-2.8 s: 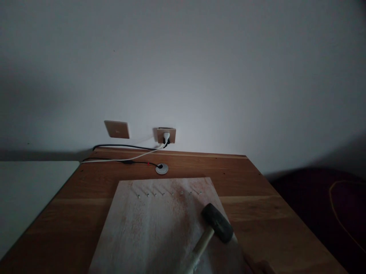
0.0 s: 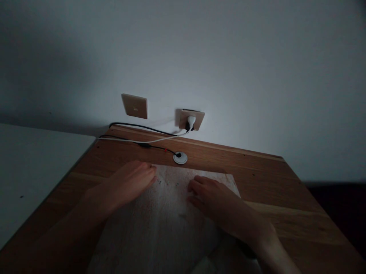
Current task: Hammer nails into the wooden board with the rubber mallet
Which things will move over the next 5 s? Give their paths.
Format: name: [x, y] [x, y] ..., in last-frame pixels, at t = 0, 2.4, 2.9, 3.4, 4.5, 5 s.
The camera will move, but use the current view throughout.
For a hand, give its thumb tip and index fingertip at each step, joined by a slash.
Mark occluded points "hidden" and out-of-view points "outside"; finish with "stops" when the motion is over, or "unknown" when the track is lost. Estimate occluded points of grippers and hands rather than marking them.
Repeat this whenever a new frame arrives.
left hand: [151, 176]/[150, 184] [175, 213]/[185, 219] [171, 204]/[179, 206] [172, 210]/[185, 204] [173, 207]/[181, 205] [162, 189]/[168, 190]
right hand: [192, 197]/[190, 200] [197, 201]/[188, 202] [197, 196]/[187, 199] [188, 197]/[182, 203] [192, 197]/[182, 201] [205, 187]/[197, 186]

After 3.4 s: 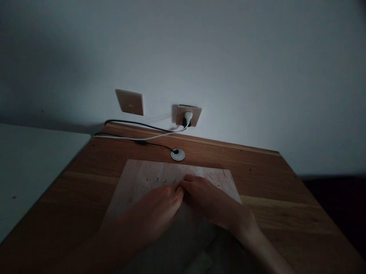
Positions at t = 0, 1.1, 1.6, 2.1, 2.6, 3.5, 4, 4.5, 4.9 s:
left hand: [170, 206]/[183, 200] [170, 204]/[178, 202] [159, 186]/[165, 187] [152, 180]/[161, 185] [155, 178]/[159, 185] [158, 178]/[155, 181] [171, 200]/[174, 209] [159, 183]/[163, 188] [150, 185]/[159, 182]
right hand: [185, 194]/[180, 200] [189, 193]/[180, 198] [202, 183]/[194, 182] [210, 184]/[202, 179] [207, 179]/[196, 185] [207, 182]/[193, 182] [194, 201]/[186, 202] [207, 180]/[203, 173] [213, 178]/[213, 173]

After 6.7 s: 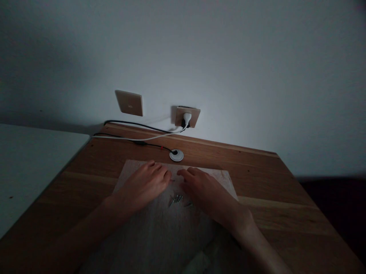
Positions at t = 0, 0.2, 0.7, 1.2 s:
left hand: [161, 178]/[162, 181] [159, 178]/[161, 181] [161, 204]/[160, 215] [166, 211]/[163, 212]
right hand: [186, 184]/[178, 182] [179, 185]/[174, 187] [175, 185]/[170, 187] [181, 183]/[174, 186]

